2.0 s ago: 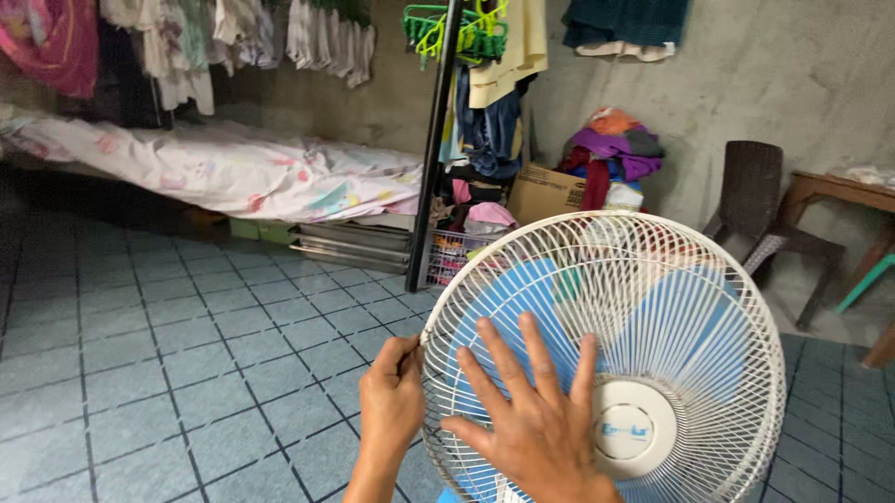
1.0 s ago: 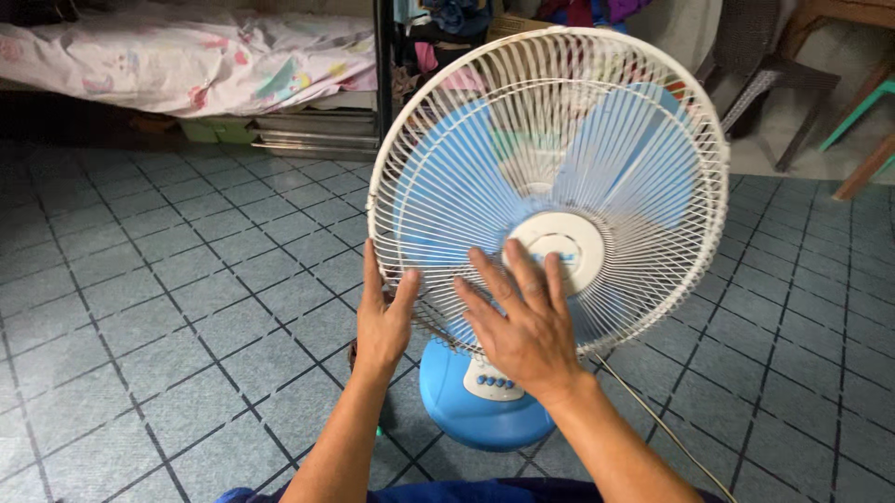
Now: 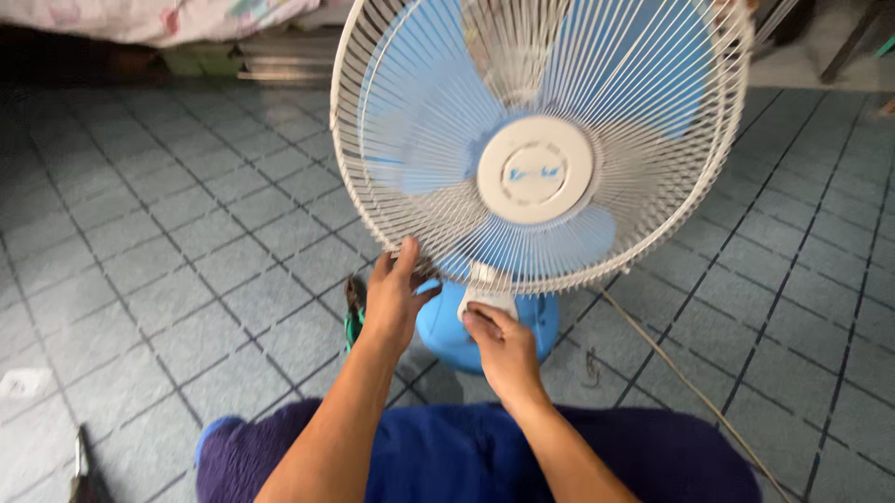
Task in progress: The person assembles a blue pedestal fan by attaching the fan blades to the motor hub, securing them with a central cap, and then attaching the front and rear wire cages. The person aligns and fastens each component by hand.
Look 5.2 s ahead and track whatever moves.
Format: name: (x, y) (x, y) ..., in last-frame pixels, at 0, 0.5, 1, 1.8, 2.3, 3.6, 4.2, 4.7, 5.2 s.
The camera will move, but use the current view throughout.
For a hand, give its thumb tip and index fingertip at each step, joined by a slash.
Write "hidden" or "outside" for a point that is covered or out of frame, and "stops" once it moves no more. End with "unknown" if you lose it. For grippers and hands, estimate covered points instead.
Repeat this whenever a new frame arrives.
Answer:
blue fan with white wire cage: (534, 170) (534, 170) (524, 175) (521, 174) (518, 174) (518, 179) (520, 184) (510, 192) (510, 185)
left hand: (408, 240)/(415, 238) (409, 233)/(416, 236) (406, 237)/(414, 237) (407, 240)/(416, 236) (408, 239)/(417, 235) (407, 240)/(414, 240) (411, 241)/(413, 234) (405, 243)/(419, 251) (400, 240)/(429, 277)
right hand: (464, 316)/(464, 305) (490, 272)/(450, 275) (496, 279)/(450, 281) (507, 279)/(457, 277) (507, 276)/(463, 279) (459, 281)/(453, 284) (483, 290)/(460, 278) (505, 294)/(491, 284) (650, 281)/(621, 257)

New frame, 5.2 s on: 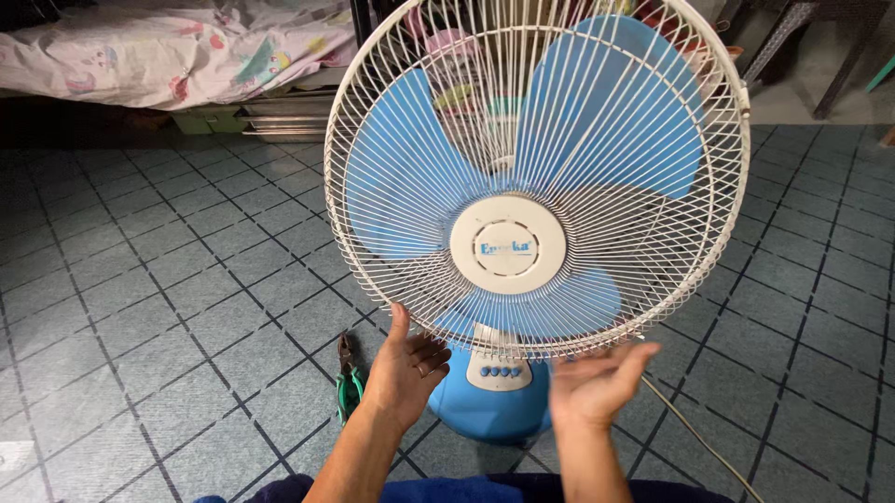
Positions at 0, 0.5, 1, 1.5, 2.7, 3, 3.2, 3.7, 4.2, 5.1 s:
blue fan with white wire cage: (506, 246) (514, 240) (499, 239) (514, 233) (523, 242) (508, 248) (505, 248) (540, 247) (512, 246) (490, 240)
left hand: (392, 308)/(426, 341) (395, 307)/(439, 333) (392, 303)/(433, 325) (394, 293)/(435, 308) (408, 275)/(462, 268) (404, 279)/(458, 279) (401, 278)/(459, 271) (408, 280)/(460, 267) (395, 297)/(443, 283) (412, 344)/(460, 331)
right hand: (660, 353)/(628, 320) (655, 326)/(622, 296) (633, 314)/(642, 284) (627, 318)/(630, 295) (714, 291)/(700, 269) (696, 294)/(679, 282) (692, 294)/(673, 280) (695, 303)/(685, 283) (693, 301)/(675, 298) (622, 340)/(604, 323)

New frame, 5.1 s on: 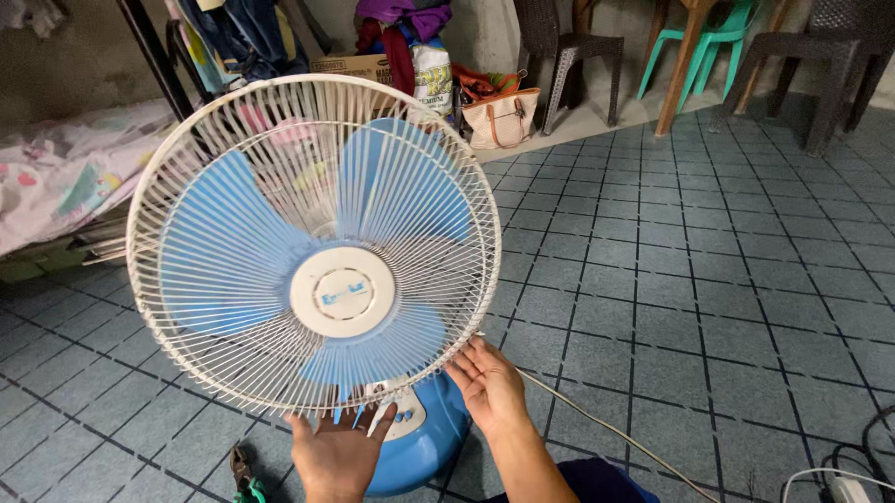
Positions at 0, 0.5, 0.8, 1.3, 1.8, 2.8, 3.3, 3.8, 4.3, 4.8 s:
blue fan with white wire cage: (343, 292) (326, 297) (335, 300) (337, 302) (320, 304) (312, 297) (319, 296) stops
left hand: (285, 414)/(339, 385) (295, 402)/(337, 400) (305, 401)/(343, 400) (313, 404)/(361, 414) (314, 399)/(374, 408) (315, 395)/(371, 410) (379, 387)/(424, 370) (426, 369)/(449, 355) (405, 365)/(446, 351) (413, 368)/(444, 355)
right hand: (481, 343)/(466, 333) (489, 336)/(468, 335) (491, 331)/(473, 330) (482, 334)/(473, 332) (479, 336)/(469, 334) (484, 337)/(477, 326) (485, 339)/(481, 331) (483, 340)/(480, 334) (497, 330)/(482, 336) (496, 331)/(480, 334)

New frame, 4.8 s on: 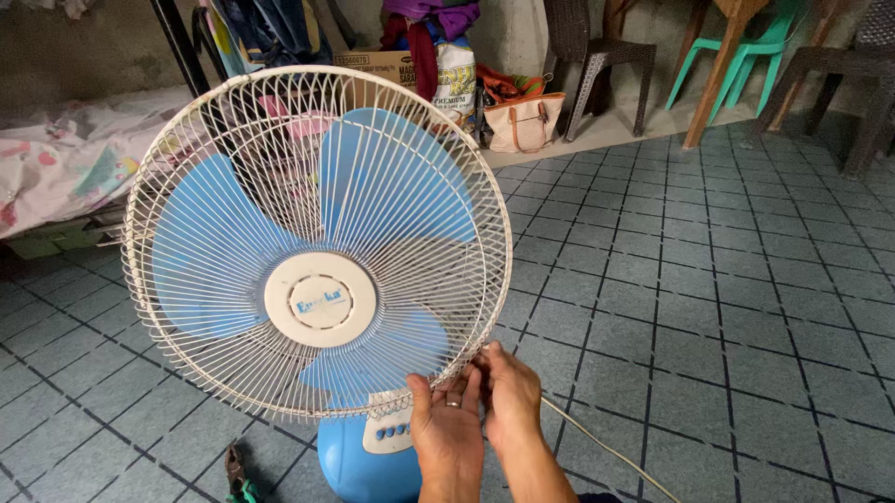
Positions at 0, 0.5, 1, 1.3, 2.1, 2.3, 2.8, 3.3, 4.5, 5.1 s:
blue fan with white wire cage: (320, 299) (340, 295) (333, 302) (336, 302) (337, 304) (331, 302) (334, 306) (327, 306) (342, 304) (342, 295)
left hand: (408, 380)/(441, 366) (412, 380)/(435, 370) (408, 385)/(430, 374) (408, 385)/(430, 376) stops
right hand: (497, 345)/(479, 348) (487, 349)/(476, 351) (483, 352)/(472, 344) (487, 358)/(477, 345) (476, 349)/(466, 335) (480, 351)/(467, 337) (472, 351)/(463, 345) (474, 349)/(464, 343) (526, 313)/(491, 304) (490, 348)/(480, 336)

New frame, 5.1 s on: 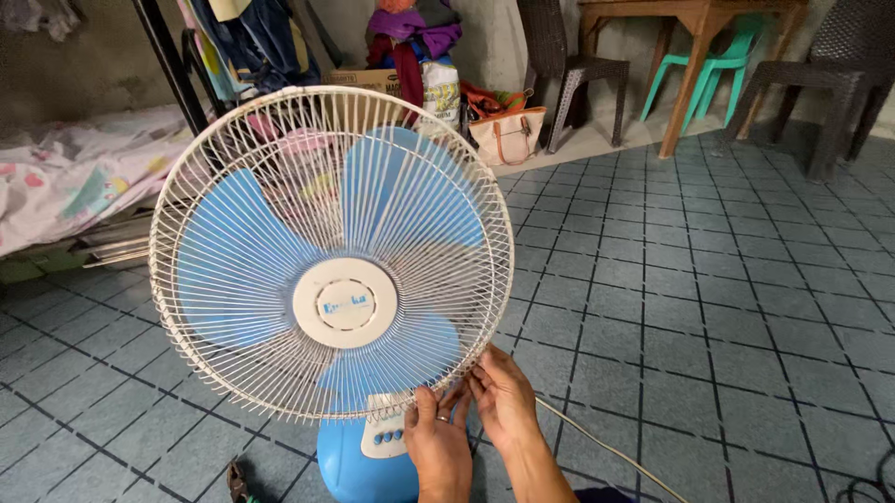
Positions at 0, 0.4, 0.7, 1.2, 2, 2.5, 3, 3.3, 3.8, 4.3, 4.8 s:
blue fan with white wire cage: (344, 303) (342, 303) (334, 299) (364, 299) (322, 298) (346, 312) (336, 319) (345, 336) (342, 348) (346, 337) (355, 333)
left hand: (418, 386)/(433, 385) (419, 388)/(430, 383) (417, 387)/(429, 386) (416, 388)/(411, 387) (297, 384)/(296, 385) (252, 353)/(237, 353) (254, 360)/(231, 341) (263, 369)/(231, 353) (262, 380)/(234, 360) (211, 357)/(182, 332) (247, 357)/(188, 332)
right hand: (489, 350)/(479, 340) (489, 345)/(481, 336) (488, 343)/(480, 334) (490, 337)/(484, 332) (469, 323)/(488, 289) (472, 164)/(479, 154) (460, 169)/(475, 150) (478, 193)/(494, 161) (473, 208)/(507, 170) (525, 268)/(504, 259) (524, 270)/(503, 251)

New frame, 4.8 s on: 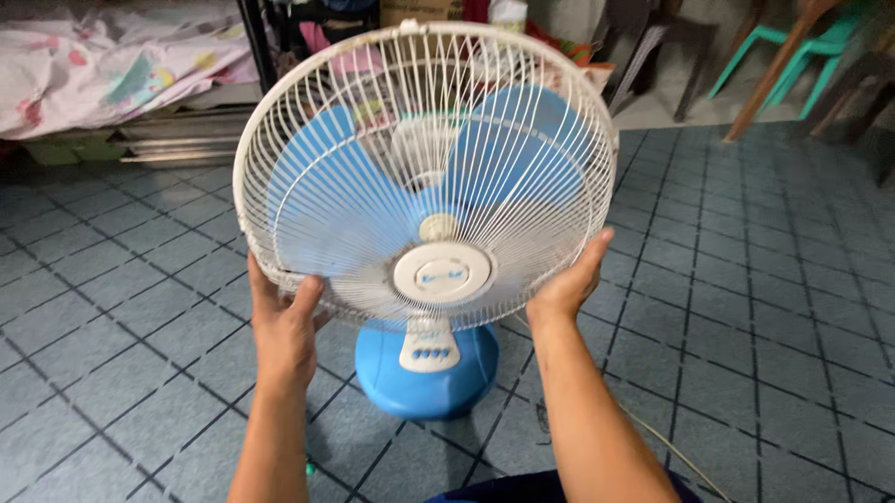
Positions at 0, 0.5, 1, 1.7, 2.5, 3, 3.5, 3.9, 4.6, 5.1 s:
blue fan with white wire cage: (442, 274) (444, 262) (450, 253) (452, 247) stops
left hand: (317, 282)/(257, 248) (328, 275)/(263, 242) (338, 289)/(284, 264) (345, 290)/(302, 265) (401, 346)/(346, 315) (435, 381)/(378, 349) (455, 404)/(405, 378) (444, 395)/(413, 376) (442, 390)/(412, 345) (448, 392)/(405, 348)
right hand: (614, 235)/(583, 212) (600, 218)/(574, 201) (529, 286)/(550, 270) (524, 292)/(546, 267) (508, 330)/(533, 282) (484, 363)/(510, 308) (459, 409)/(491, 354) (461, 395)/(480, 362) (445, 415)/(456, 349) (444, 406)/(457, 348)

